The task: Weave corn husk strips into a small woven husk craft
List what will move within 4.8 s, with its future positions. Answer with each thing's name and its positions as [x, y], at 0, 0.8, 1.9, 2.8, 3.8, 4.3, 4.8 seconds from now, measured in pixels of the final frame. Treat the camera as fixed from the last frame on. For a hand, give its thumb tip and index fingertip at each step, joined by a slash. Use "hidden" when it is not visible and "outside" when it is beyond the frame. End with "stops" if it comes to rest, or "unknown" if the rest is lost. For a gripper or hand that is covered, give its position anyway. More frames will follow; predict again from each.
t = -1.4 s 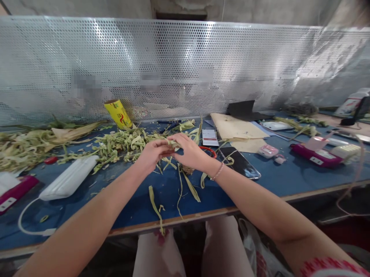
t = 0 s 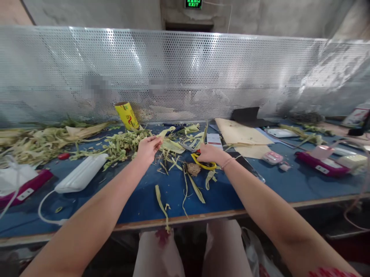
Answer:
scissors with red and yellow handles: [198, 156] [186, 147] [182, 149] [186, 146] [180, 144] stops
left hand: [162, 138]/[159, 138] [158, 137]/[154, 137] [164, 140]/[160, 138] [164, 137]/[162, 137] [154, 131]/[154, 131] [157, 133]/[156, 129] [157, 134]/[158, 128]
right hand: [201, 158]/[200, 154] [184, 151]/[186, 141] [180, 154]/[181, 149] [186, 148]/[189, 144] [181, 153]/[182, 138] [182, 151]/[182, 134] [183, 150]/[182, 135]

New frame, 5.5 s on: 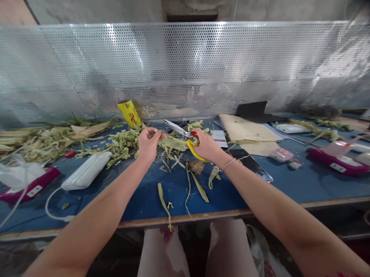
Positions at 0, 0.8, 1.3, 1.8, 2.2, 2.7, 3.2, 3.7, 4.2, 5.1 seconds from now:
scissors with red and yellow handles: [190, 138] [199, 150] [202, 153] stops
small woven corn husk piece: [156, 134] [171, 139] [178, 145] [176, 157] [179, 145] [181, 143] [182, 143] [180, 145] [181, 146] [178, 152]
left hand: [160, 130]/[156, 132] [174, 141]/[170, 136] [182, 149]/[176, 142] [172, 163]/[177, 160] [180, 150]/[179, 149] [184, 148]/[185, 144] [189, 150]/[187, 147] [185, 145]/[185, 147] [186, 143]/[184, 146] [184, 152]/[184, 152]
right hand: [187, 144]/[190, 134] [194, 144]/[191, 138] [182, 148]/[178, 148] [192, 135]/[189, 137] [188, 137]/[187, 137] [183, 140]/[183, 140] [183, 140]/[185, 141] [183, 142]/[184, 144] [185, 144]/[187, 139] [185, 150]/[179, 149]

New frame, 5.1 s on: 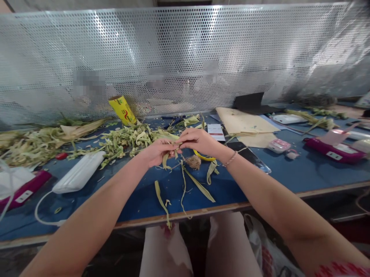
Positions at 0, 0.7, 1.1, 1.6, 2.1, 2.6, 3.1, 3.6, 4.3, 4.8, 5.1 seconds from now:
small woven corn husk piece: [174, 148] [175, 148] [175, 147] [177, 144] [179, 145] [177, 144] [177, 145] [178, 140] [178, 143] [175, 141] [175, 140]
left hand: [180, 148]/[180, 149] [182, 152]/[181, 152] [180, 145]/[180, 148] [182, 144]/[181, 147] [184, 146]/[183, 144] [177, 144]/[177, 145] [180, 146]/[181, 144] [184, 143]/[172, 138] [185, 144]/[182, 143] [176, 146]/[176, 145] [176, 143]/[175, 144]
right hand: [181, 146]/[175, 146] [180, 147]/[178, 149] [182, 142]/[179, 146] [180, 142]/[184, 147] [181, 140]/[189, 147] [182, 139]/[191, 143] [181, 142]/[187, 149] [182, 138]/[188, 144] [183, 140]/[187, 144] [177, 141]/[182, 145] [178, 139]/[183, 144]

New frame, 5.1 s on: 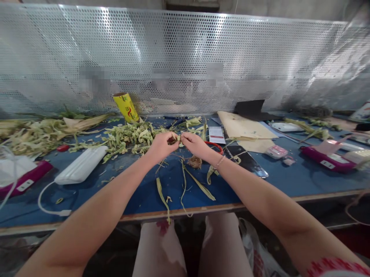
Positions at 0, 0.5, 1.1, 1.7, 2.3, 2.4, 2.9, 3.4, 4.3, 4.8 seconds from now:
small woven corn husk piece: [178, 139] [166, 131] [160, 131] [164, 132] [163, 130] [160, 128] [172, 134] [177, 138] [182, 141] [176, 138]
short piece of twine: [176, 164] [176, 164] [171, 159] [168, 156] [185, 133] [185, 132] [179, 136] [182, 139] [184, 143] [180, 139]
left hand: [179, 142]/[178, 143] [171, 133]/[170, 134] [164, 132]/[163, 133] [169, 134]/[167, 134] [168, 131]/[167, 132] [165, 128]/[163, 130] [179, 136]/[174, 136] [184, 142]/[181, 141] [183, 142]/[184, 142] [177, 135]/[176, 137]
right hand: [181, 138]/[185, 144] [191, 126]/[189, 135] [168, 164]/[157, 164] [171, 158]/[169, 160] [196, 125]/[197, 126] [196, 124]/[197, 125] [184, 139]/[180, 135] [183, 135]/[178, 136] [184, 132]/[185, 136] [181, 138]/[185, 137]

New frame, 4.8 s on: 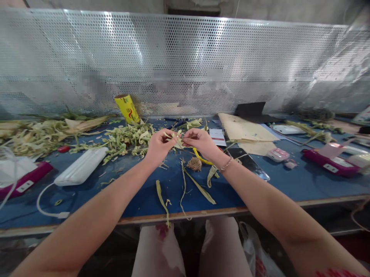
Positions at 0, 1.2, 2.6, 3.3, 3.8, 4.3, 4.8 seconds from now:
left hand: [178, 137]/[176, 139] [181, 141]/[178, 143] [180, 143]/[179, 143] [179, 140]/[175, 142] [180, 141]/[176, 142] [181, 141]/[177, 142] [181, 146]/[180, 145]
right hand: [181, 140]/[185, 139] [186, 138]/[177, 135] [183, 143]/[187, 136] [183, 139]/[185, 137] [183, 139]/[181, 139] [183, 139]/[183, 140] [189, 141]/[183, 139]

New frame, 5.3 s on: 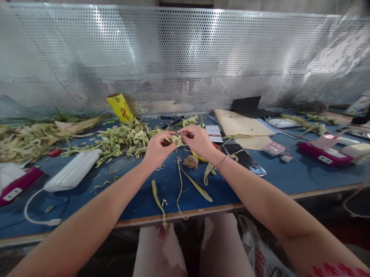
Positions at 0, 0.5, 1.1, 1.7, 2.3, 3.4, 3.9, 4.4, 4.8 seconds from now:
right hand: [183, 137]/[178, 135] [180, 138]/[176, 136] [178, 138]/[172, 135] [177, 143]/[170, 136] [176, 145]/[173, 140] [180, 133]/[183, 137] [175, 137]/[174, 139] [178, 133]/[176, 135] [181, 134]/[180, 137]

